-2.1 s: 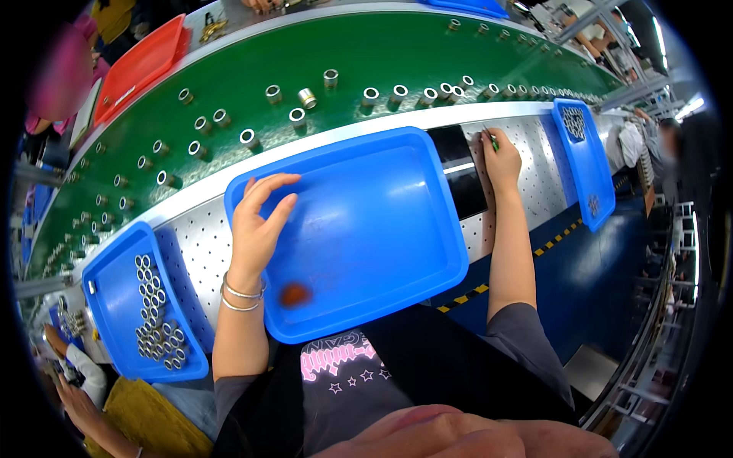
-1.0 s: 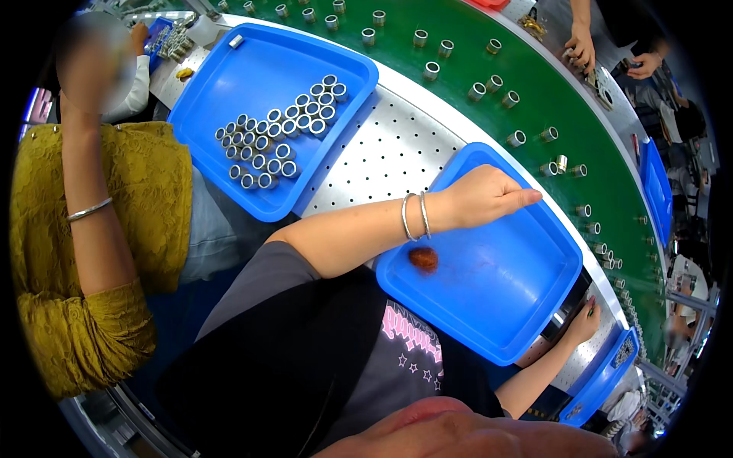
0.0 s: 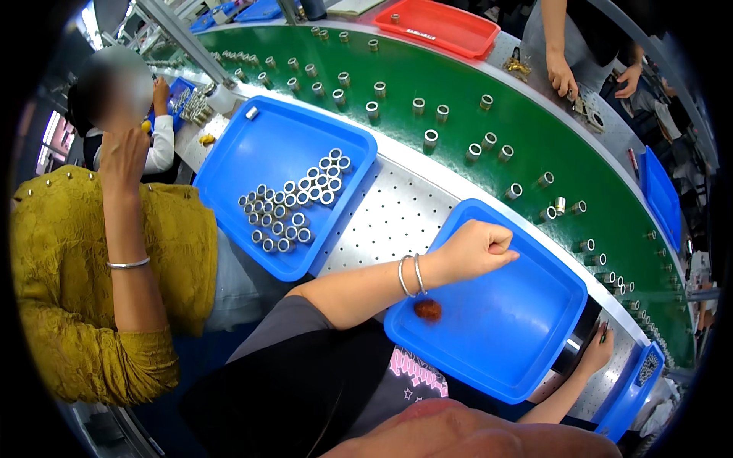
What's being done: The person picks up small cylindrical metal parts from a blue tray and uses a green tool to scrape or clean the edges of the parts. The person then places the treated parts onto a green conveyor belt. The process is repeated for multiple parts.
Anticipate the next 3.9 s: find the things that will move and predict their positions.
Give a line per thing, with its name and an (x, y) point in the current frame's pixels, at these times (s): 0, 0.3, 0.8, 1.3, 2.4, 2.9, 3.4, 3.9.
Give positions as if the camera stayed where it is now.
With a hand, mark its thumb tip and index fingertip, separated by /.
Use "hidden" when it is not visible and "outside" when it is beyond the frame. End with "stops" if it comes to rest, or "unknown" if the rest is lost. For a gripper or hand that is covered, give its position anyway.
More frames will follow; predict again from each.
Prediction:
green-handled snips: (604, 334) (601, 334) (600, 331) (608, 377) (597, 347) hidden hidden hidden
left hand: (513, 257)/(483, 250) (510, 259)/(477, 251) (489, 226)/(465, 242) (486, 211)/(459, 228) (488, 223)/(458, 232) (485, 219)/(455, 228) (497, 236)/(466, 241) (516, 244)/(478, 246)
right hand: (605, 326)/(601, 336) (602, 326)/(599, 335) (599, 323)/(596, 332) (611, 367)/(608, 361) (595, 344)/(599, 344) (613, 354)/(621, 348) (616, 393)/(623, 392) (635, 377)/(638, 374)

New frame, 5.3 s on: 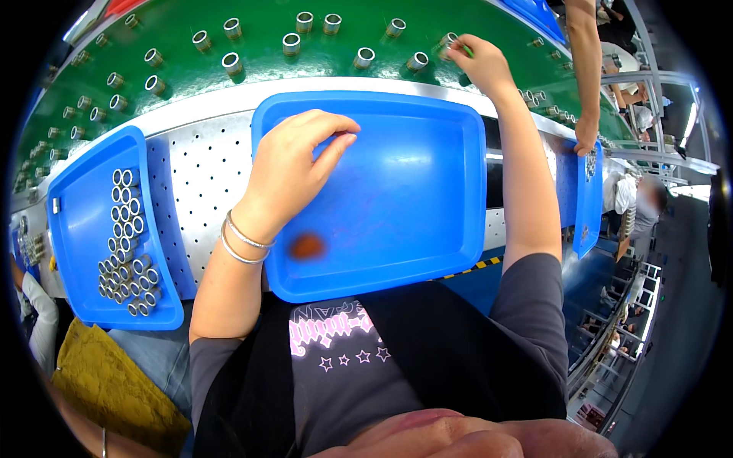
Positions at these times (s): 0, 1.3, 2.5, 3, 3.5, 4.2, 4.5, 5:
green-handled snips: (465, 48) (475, 77) hidden (418, 79) (390, 108) (394, 102) (403, 119) (411, 90)
silver metal cylinder with yellow end: (448, 41) (448, 41) (462, 44) (368, 100) (338, 106) (312, 90) (319, 94) (344, 116)
silver metal cylinder with yellow end: (446, 54) (464, 82) (473, 79) stops
left hand: (350, 140)/(352, 133) (351, 151)/(355, 142) (345, 146)/(339, 144) (340, 134)/(341, 104) (337, 122)/(334, 81) (301, 99)/(309, 72) (313, 106)/(309, 72) (340, 127)/(337, 88)
right hand: (449, 54)/(455, 53) (466, 78)/(469, 71) (466, 45)/(469, 42) (390, 92)/(390, 89) (344, 122)/(347, 115) (354, 120)/(362, 118) (369, 126)/(368, 116) (374, 99)/(376, 92)

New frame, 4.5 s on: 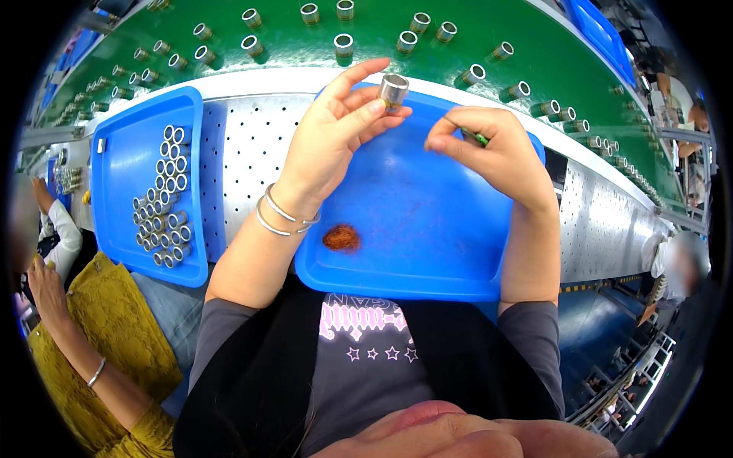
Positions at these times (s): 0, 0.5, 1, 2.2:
green-handled snips: (475, 136) (488, 108) (518, 81) (548, 116)
silver metal cylinder with yellow end: (393, 92) (414, 119) (421, 126) (409, 111)
left hand: (386, 103)/(387, 66) (410, 130)/(413, 89) (417, 142)/(422, 98) (404, 125)/(409, 88)
right hand: (440, 136)/(440, 125) (450, 109)/(453, 102) (485, 74)/(475, 75) (529, 102)/(506, 69)

